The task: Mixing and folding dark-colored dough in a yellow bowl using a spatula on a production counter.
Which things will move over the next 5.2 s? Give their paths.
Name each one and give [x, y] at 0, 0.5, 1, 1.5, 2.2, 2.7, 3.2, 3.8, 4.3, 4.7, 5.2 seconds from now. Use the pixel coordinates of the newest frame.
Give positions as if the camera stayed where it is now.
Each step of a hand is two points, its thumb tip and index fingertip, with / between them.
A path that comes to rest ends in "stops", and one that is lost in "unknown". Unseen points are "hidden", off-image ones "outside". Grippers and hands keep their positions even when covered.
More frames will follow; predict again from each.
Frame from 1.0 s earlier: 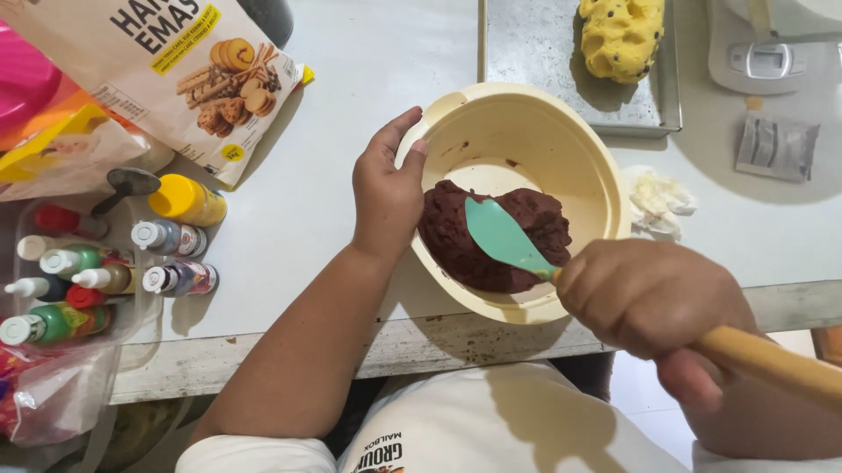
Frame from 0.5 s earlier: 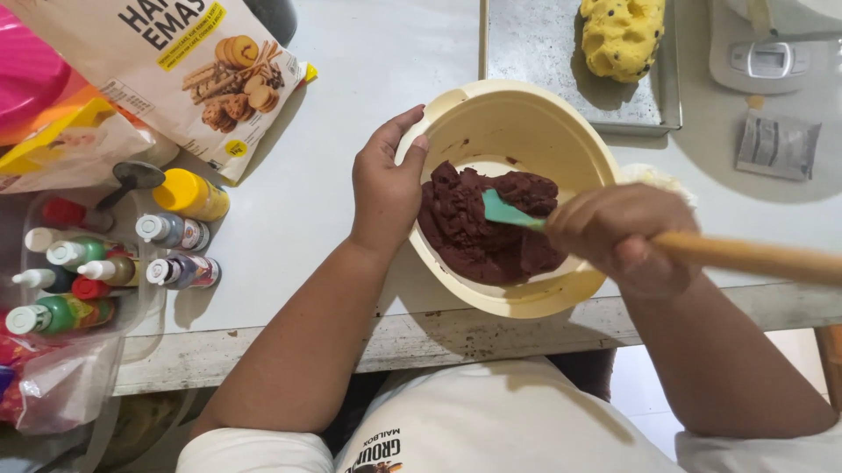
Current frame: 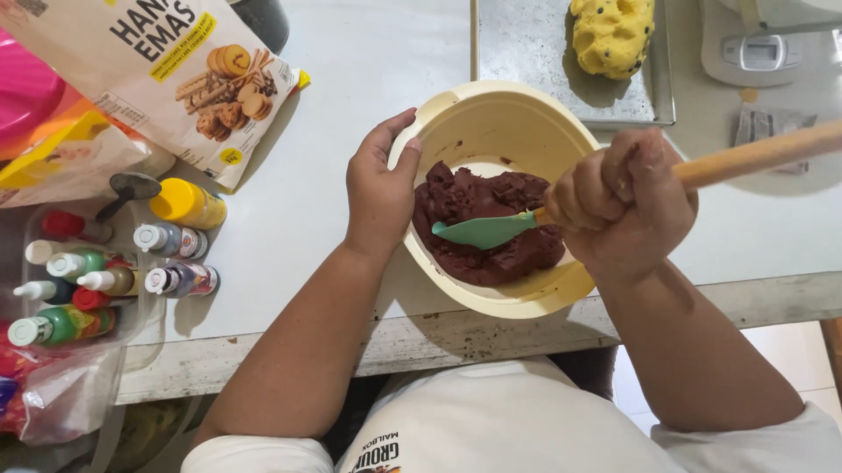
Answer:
green spatula with wooden handle: [546, 215] [671, 166] [715, 188] [753, 207] [733, 221] [691, 204] [656, 213] [701, 188] [670, 153] [651, 161] [711, 147]
dark brown dough: [488, 226] [488, 228] [498, 226] [501, 228] [530, 255] stops
left hand: [414, 142]/[413, 112] [423, 142]/[410, 169] [513, 279]/[493, 232] [501, 256]/[474, 219] [564, 223]/[558, 224] [595, 220]/[606, 166] [641, 230]/[642, 196] [487, 192]/[507, 189] [544, 195]/[561, 158] [516, 177]/[523, 162] [507, 173]/[496, 160]
right hand: [647, 143]/[624, 198] outside/[804, 145] unknown

